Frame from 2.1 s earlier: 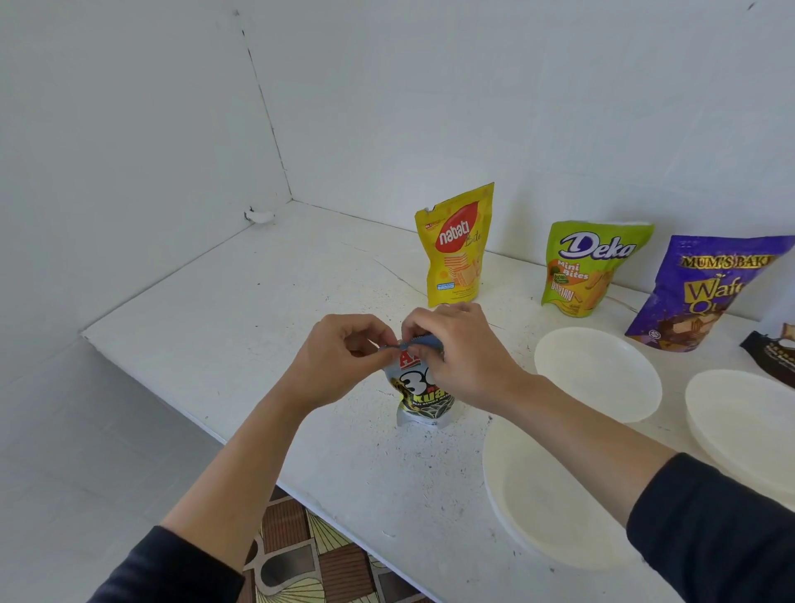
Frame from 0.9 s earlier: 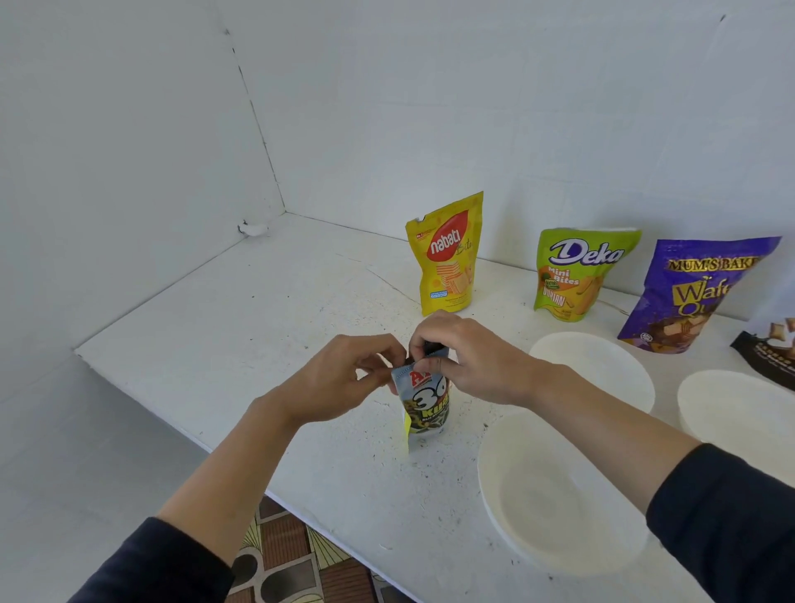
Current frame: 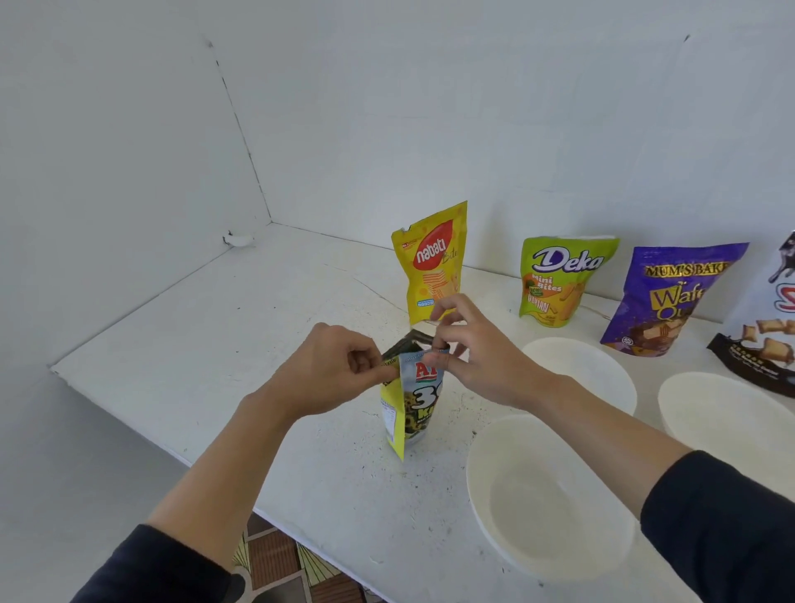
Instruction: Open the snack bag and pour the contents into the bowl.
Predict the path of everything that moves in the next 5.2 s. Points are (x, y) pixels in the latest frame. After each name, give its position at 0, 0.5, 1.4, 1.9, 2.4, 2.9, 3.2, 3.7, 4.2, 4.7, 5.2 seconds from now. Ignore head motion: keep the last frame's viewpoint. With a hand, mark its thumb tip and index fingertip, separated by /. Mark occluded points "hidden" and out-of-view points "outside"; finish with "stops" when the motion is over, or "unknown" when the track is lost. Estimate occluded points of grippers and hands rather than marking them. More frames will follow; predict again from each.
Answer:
blue 360 kuaci sunflower seed bag: (412, 395) (412, 399) (404, 369) (415, 380) (427, 364) (443, 340) (445, 336) (464, 351) (485, 341) (490, 407) (488, 393)
left hand: (392, 369)/(376, 375) (404, 335)/(392, 357) (370, 318)/(366, 307) (426, 406)/(413, 357) (404, 381)/(395, 360) (413, 367)/(402, 342) (401, 348)/(394, 325) (412, 350)/(410, 330) (441, 327)/(440, 297) (449, 393)/(458, 369) (432, 364)/(447, 349)
right hand: (421, 355)/(436, 360) (427, 363)/(425, 359) (428, 356)/(430, 362) (393, 387)/(415, 379) (429, 297)/(441, 321) (465, 248)/(494, 289) (485, 268)/(499, 296) (516, 306)/(541, 294) (547, 330)/(551, 312) (549, 411)/(556, 394) (546, 397)/(560, 373)

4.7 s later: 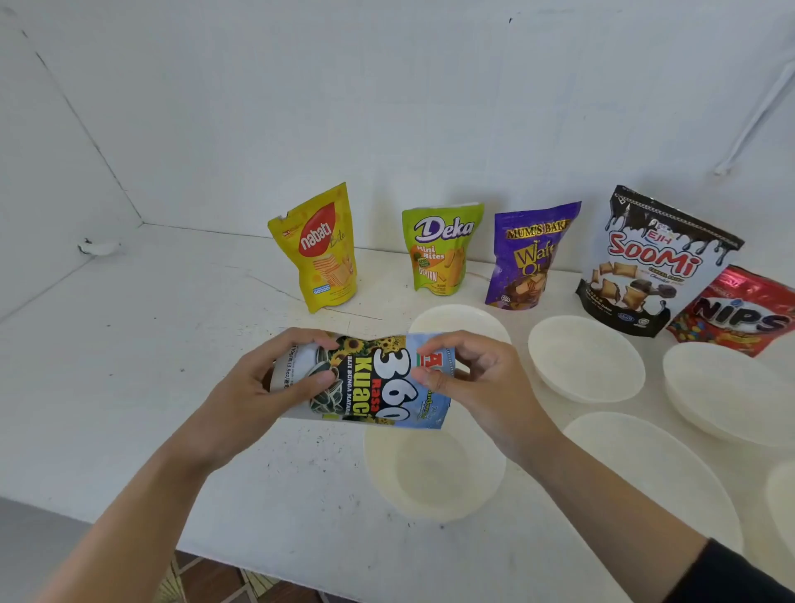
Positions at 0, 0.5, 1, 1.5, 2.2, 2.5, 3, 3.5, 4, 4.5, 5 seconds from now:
blue 360 kuaci sunflower seed bag: (365, 380) (355, 368) (359, 376) (366, 348) (360, 332) (364, 339) (372, 344) (375, 364) (362, 302) (374, 345) (362, 299)
left hand: (324, 375)/(332, 350) (295, 349)/(310, 332) (300, 337)/(318, 328) (313, 300)/(329, 290) (318, 288)/(332, 276) (336, 288)/(350, 276) (343, 300)/(365, 283) (346, 320)/(360, 303) (335, 252)/(338, 227) (360, 299)/(365, 275) (341, 239)/(347, 216)
right hand: (419, 374)/(423, 356) (412, 361)/(421, 337) (404, 380)/(406, 357) (406, 362)/(420, 340) (403, 361)/(421, 337) (402, 375)/(417, 351) (405, 394)/(418, 363) (406, 401)/(419, 372) (404, 345)/(425, 324) (411, 386)/(429, 371) (407, 354)/(426, 335)

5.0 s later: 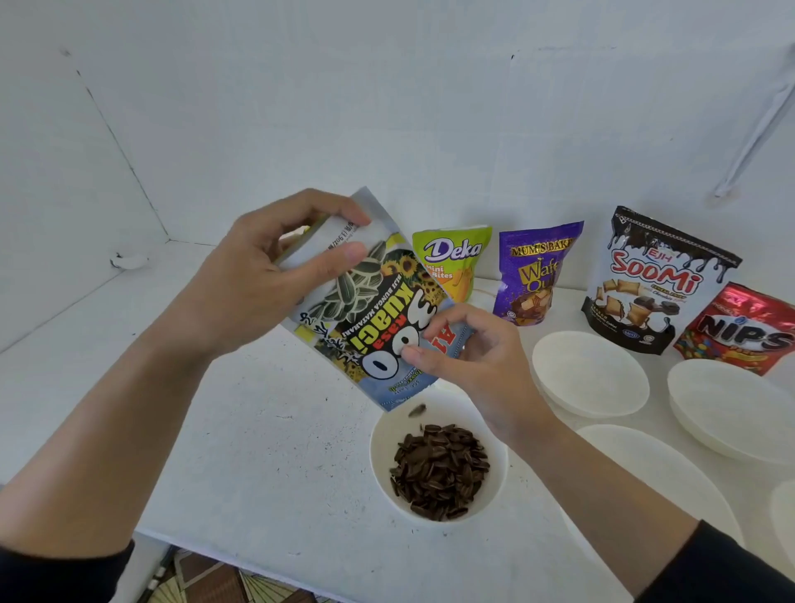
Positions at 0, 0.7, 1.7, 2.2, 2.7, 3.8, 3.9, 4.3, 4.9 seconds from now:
blue 360 kuaci sunflower seed bag: (370, 305) (389, 338) (393, 352) (392, 346) (369, 322) (339, 323) (316, 339) outside outside
left hand: (352, 250)/(358, 230) (390, 278)/(402, 266) (392, 323)/(396, 294) (377, 295)/(395, 276) (307, 299)/(316, 290) (318, 341)/(326, 328) (287, 324)/(300, 323) (62, 555)/(97, 555) outside
right hand: (411, 357)/(429, 341) (420, 362)/(435, 364) (408, 371)/(437, 368) (412, 388)/(445, 383) (431, 352)/(457, 314) (362, 269)/(364, 268) (336, 276)/(339, 277) (154, 432)/(164, 427) outside

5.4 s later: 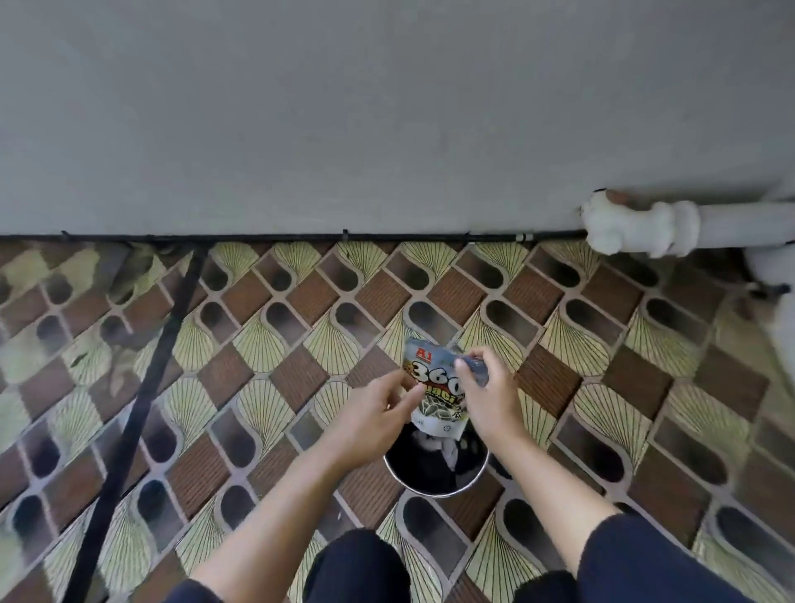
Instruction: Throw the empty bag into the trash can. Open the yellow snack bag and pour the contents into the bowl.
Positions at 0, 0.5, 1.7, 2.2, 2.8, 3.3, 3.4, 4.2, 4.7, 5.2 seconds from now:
blue 360 kuaci sunflower seed bag: (439, 387) (442, 457) hidden hidden hidden hidden hidden hidden hidden hidden
left hand: (426, 383)/(421, 400) (473, 305)/(464, 322) unknown
right hand: (457, 360)/(459, 363) (496, 279)/(498, 280) unknown

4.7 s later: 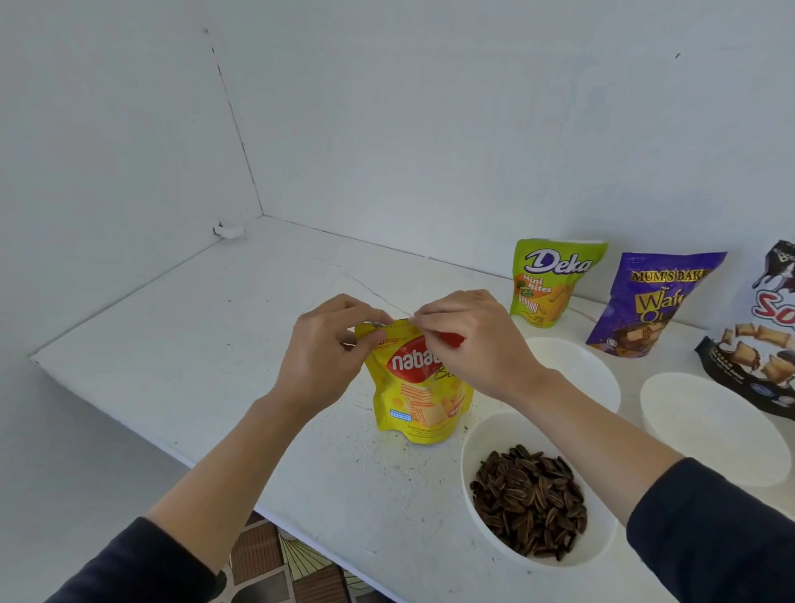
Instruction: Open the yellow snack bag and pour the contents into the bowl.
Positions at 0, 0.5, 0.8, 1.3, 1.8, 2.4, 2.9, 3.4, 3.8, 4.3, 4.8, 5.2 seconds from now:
yellow Nabati snack bag: (419, 382) (420, 380) (420, 379) (407, 381) (425, 388) (436, 397) (438, 410) (444, 390) (442, 363) (428, 360) (423, 356) (435, 344)
left hand: (379, 328)/(389, 318) (379, 330)/(390, 321) (378, 335)/(388, 327) (409, 319)/(414, 327) (417, 339)/(421, 335) (428, 361)/(437, 354) (430, 354)/(445, 362) (415, 336)/(424, 341) (408, 301)/(413, 309) (369, 292)/(381, 303) (402, 311)/(396, 293) (403, 329)/(406, 317)
right hand: (427, 328)/(413, 324) (420, 323)/(414, 325) (408, 331)/(407, 327) (406, 331)/(410, 330) (427, 341)/(426, 342) (438, 357)/(443, 354) (452, 363)/(455, 357) (463, 339)/(462, 336) (467, 327)/(457, 323) (435, 330)/(436, 329) (434, 305)/(428, 315) (441, 287)/(441, 296)

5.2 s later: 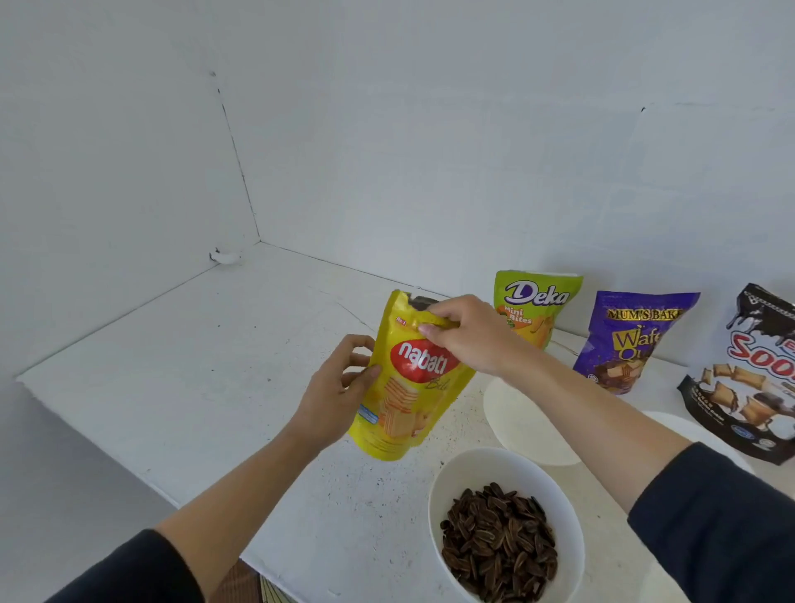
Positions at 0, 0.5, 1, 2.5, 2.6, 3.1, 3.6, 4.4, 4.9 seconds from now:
yellow Nabati snack bag: (409, 377) (414, 350) (449, 332) (729, 543) (734, 553) (737, 564) (785, 544) outside (784, 573)
left hand: (376, 362)/(379, 350) (349, 342)/(346, 330) (392, 325)/(390, 305) (638, 473)/(645, 442) (646, 482)/(652, 451) (679, 491)/(678, 452) (738, 472)/(739, 429) outside (782, 504)/(758, 451)
right hand: (412, 322)/(414, 330) (454, 273)/(463, 305) (505, 262)/(499, 271) outside outside outside outside outside outside

